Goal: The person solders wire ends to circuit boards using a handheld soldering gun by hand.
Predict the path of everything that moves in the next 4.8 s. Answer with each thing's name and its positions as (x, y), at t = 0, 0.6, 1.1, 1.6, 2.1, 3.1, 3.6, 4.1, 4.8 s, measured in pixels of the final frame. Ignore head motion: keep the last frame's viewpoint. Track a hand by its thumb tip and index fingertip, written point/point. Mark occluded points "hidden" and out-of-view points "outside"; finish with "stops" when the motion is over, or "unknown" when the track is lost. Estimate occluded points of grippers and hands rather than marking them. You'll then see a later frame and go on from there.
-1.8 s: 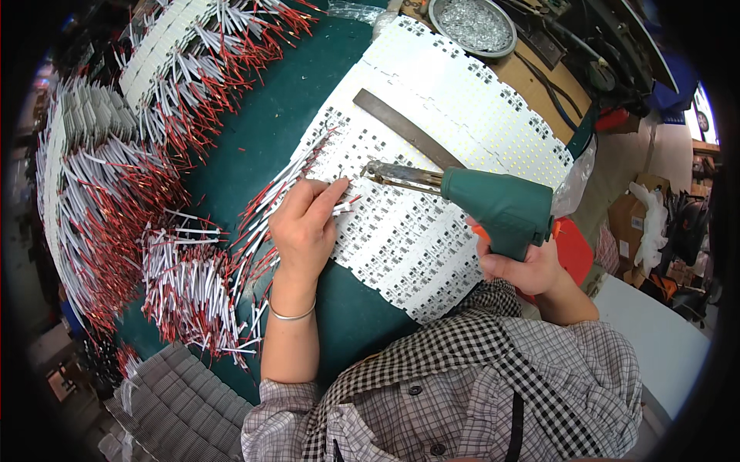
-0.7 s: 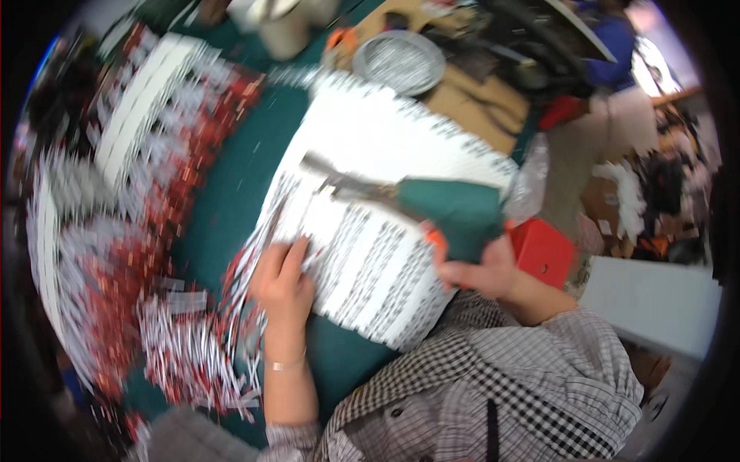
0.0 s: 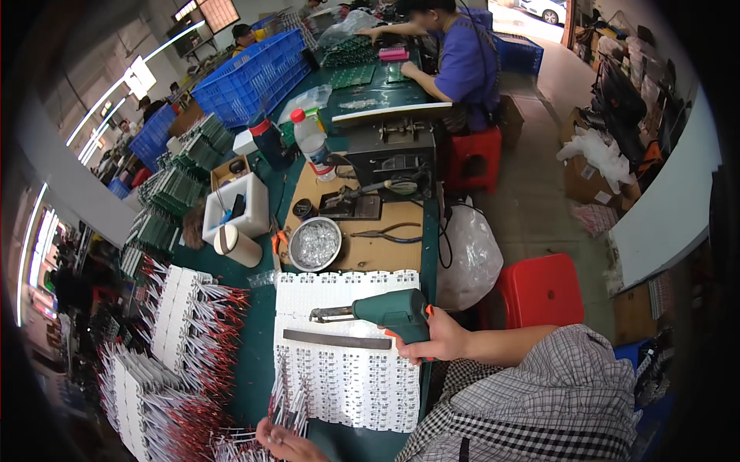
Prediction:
green soldering gun: (388, 310) (391, 313) (382, 333) (319, 378) (350, 343) (379, 325) (369, 338) (370, 332) (387, 338)
small bunch of red and white wires: hidden hidden (311, 412) (318, 438) (385, 421) (322, 388) (323, 387) (324, 386) (319, 381)
left hand: (273, 429)/(268, 420) (307, 408)/(313, 404) (319, 406)/(313, 390) (332, 429)/(332, 423) (369, 410)/(363, 395) (313, 396)/(302, 373) (315, 396)/(303, 372) (316, 395)/(303, 372) (311, 390)/(307, 372)
right hand: (400, 353)/(393, 340) (410, 353)/(398, 342) (402, 376)/(393, 362) (344, 419)/(332, 405) (371, 387)/(370, 378) (401, 365)/(373, 342) (385, 374)/(372, 356) (386, 372)/(371, 355) (406, 374)/(381, 355)

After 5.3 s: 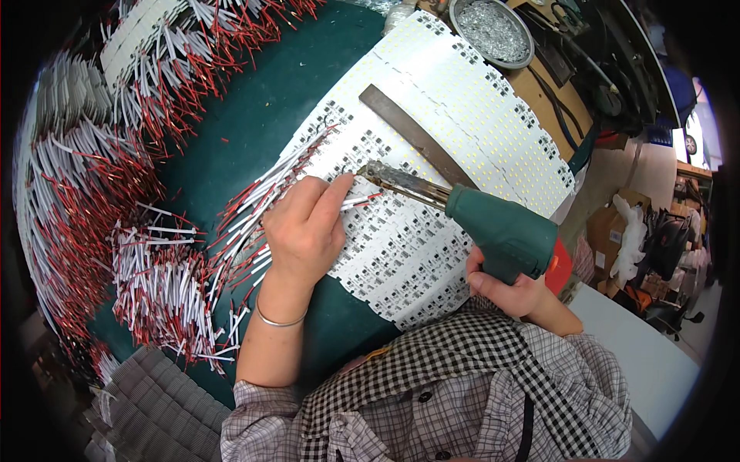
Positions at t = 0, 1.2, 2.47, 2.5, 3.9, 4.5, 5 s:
green soldering gun: (490, 223) (556, 197) (498, 192) (498, 193) (510, 209) (495, 224) (553, 200)
small bunch of red and white wires: (356, 202) (333, 169) (339, 197) (339, 198) (340, 182) (345, 183) (348, 177)
left hand: (327, 203)/(346, 178) (323, 175)/(323, 160) (340, 179)/(347, 163) stops
right hand: (473, 277)/(472, 250) (522, 264)/(534, 207) (479, 259)/(480, 235) (479, 259)/(479, 235) (492, 274)/(492, 224) (475, 279)/(479, 250) (524, 266)/(533, 209)

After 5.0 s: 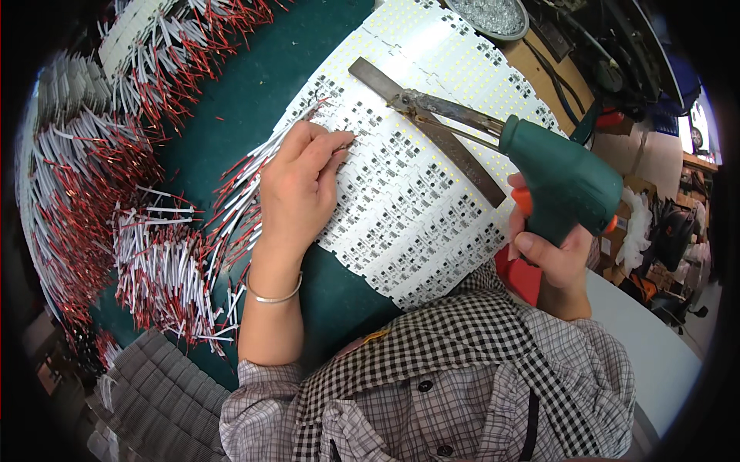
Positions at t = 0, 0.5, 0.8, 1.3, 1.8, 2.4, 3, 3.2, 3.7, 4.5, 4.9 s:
green soldering gun: (550, 169) (553, 167) (532, 173) (509, 169) (496, 161) (497, 158) (533, 170) (518, 180) (499, 185) (548, 163) (587, 165)
small bunch of red and white wires: (341, 150) (348, 130) (355, 128) (353, 124) (351, 127) (352, 127) (358, 129) (360, 130) (360, 130) (356, 133) hidden
left hand: (330, 155)/(343, 140) (336, 145)/(349, 110) (337, 143)/(350, 124) (336, 145)/(350, 127) (341, 143)/(347, 126) (341, 143)/(350, 128) (342, 141)/(352, 127) (343, 140)/(353, 130) (345, 140)/(354, 132) (337, 147)/(351, 133) outside
right hand: (523, 238)/(530, 178) (527, 233)/(535, 190) (514, 236)/(516, 186) (492, 238)/(497, 200) (482, 224)/(485, 192) (483, 224)/(484, 189) (508, 244)/(510, 179) (495, 242)/(496, 206) (477, 246)/(482, 211) (517, 234)/(524, 171) (553, 240)/(548, 173)

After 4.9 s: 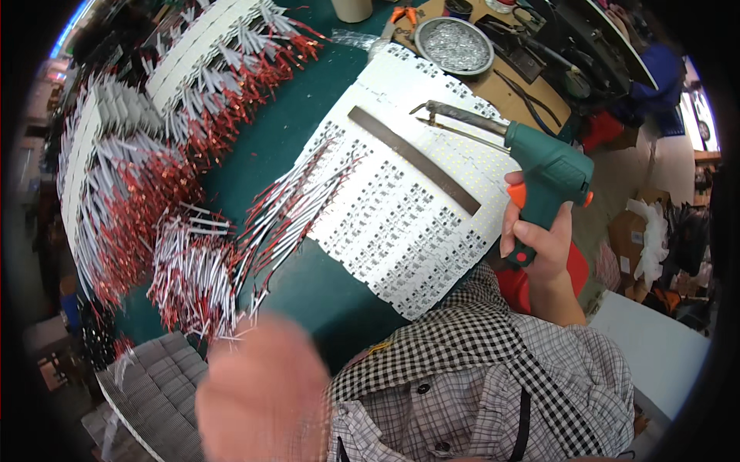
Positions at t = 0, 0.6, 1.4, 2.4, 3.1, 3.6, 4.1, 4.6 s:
green soldering gun: (541, 162) (556, 194) (544, 200) (542, 192) (539, 224) (483, 244) (460, 239) (459, 241)
small bunch of red and white wires: hidden hidden (255, 293) (262, 294) (274, 304) (322, 268) (330, 269) (336, 278)
left hand: (346, 358)/(346, 336) outside (224, 212)/(230, 198) (271, 298)/(254, 297) (259, 285)/(253, 274) (317, 260)/(324, 249) (316, 259)/(325, 248) (319, 269)/(332, 249)
right hand: (519, 227)/(512, 176) (525, 259)/(518, 206) (515, 259)/(512, 209) (518, 252)/(509, 201) (515, 280)/(508, 230) (474, 296)/(468, 252) (454, 299)/(442, 251) (449, 300)/(440, 250)

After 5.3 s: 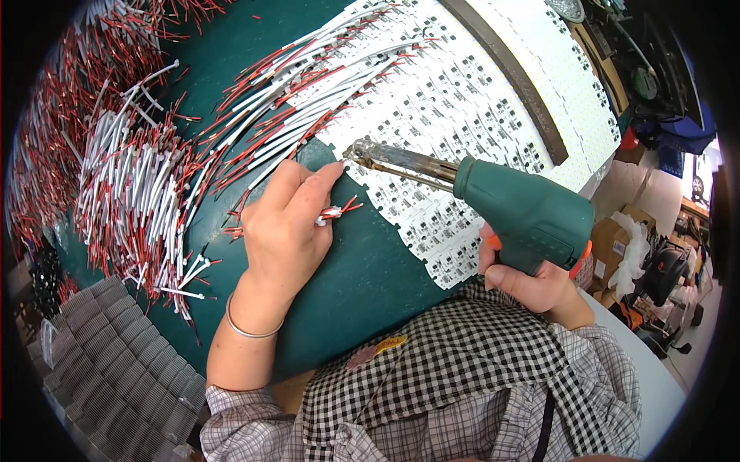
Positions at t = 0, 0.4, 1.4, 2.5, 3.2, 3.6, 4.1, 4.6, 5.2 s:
green soldering gun: (513, 208) (505, 209) (534, 222) (542, 210) (572, 200) (531, 209) (561, 186) (563, 168) (552, 181)
small bunch of red and white wires: (330, 214) (329, 215) (321, 202) (341, 205) (285, 188) (416, 282) (429, 316) (439, 335) (428, 334)
white wire with red ends: (340, 164) (341, 164) (344, 173) hidden (308, 206) stops
left hand: (319, 185)/(336, 168) (315, 191)/(336, 168) (302, 194)/(338, 168) (314, 198)/(342, 174) (303, 178)/(297, 177) (449, 274)/(449, 282) (443, 272)/(463, 257) (436, 289)/(470, 270) (423, 279)/(468, 254)
right hand: (487, 273)/(486, 258) (483, 272)/(478, 239) (502, 291)/(500, 225) (501, 284)/(500, 228) (536, 269)/(548, 200) (473, 269)/(471, 222) (482, 270)/(491, 203) (491, 263)/(504, 175) (476, 261)/(501, 179)

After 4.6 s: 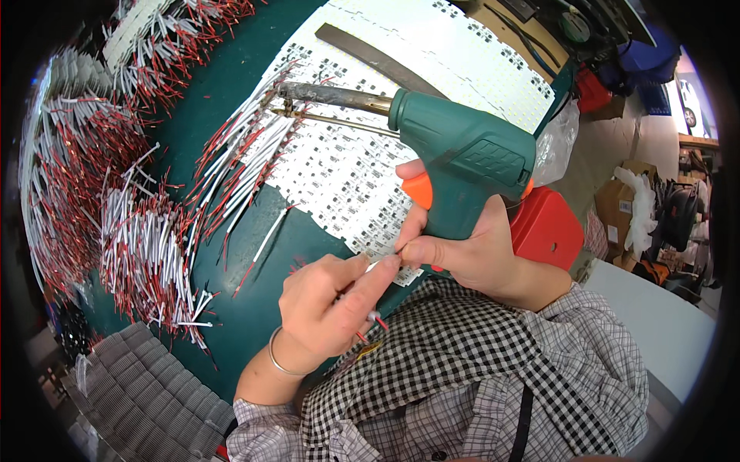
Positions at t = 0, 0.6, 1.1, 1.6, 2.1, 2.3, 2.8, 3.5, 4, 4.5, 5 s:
green soldering gun: (456, 148) (457, 163) (454, 165) (458, 175) (440, 162) (466, 180) (467, 205) (434, 201) (469, 175) (477, 195) (451, 212)
small bunch of red and white wires: (370, 321) (363, 322) (377, 331) (387, 327) (379, 311) (364, 291) (287, 228) (291, 230) (291, 229) (287, 228) (294, 229)
left hand: (375, 285)/(387, 262) (362, 279)/(376, 248) (365, 276)/(388, 259) (378, 287)/(392, 261) (365, 271)/(386, 249) (340, 259)/(360, 233) (285, 210)/(290, 197) (289, 211)/(294, 196) (289, 214)/(294, 197) (284, 214)/(299, 196) (282, 219)/(298, 198)
right hand: (405, 252)/(401, 173) (400, 254)/(403, 178) (407, 255)/(402, 184) (410, 252)/(406, 177) (407, 238)/(400, 173) (418, 242)/(424, 177) (457, 267)/(445, 222) (429, 262)/(415, 223) (446, 257)/(438, 192) (457, 270)/(447, 207) (439, 276)/(436, 255)

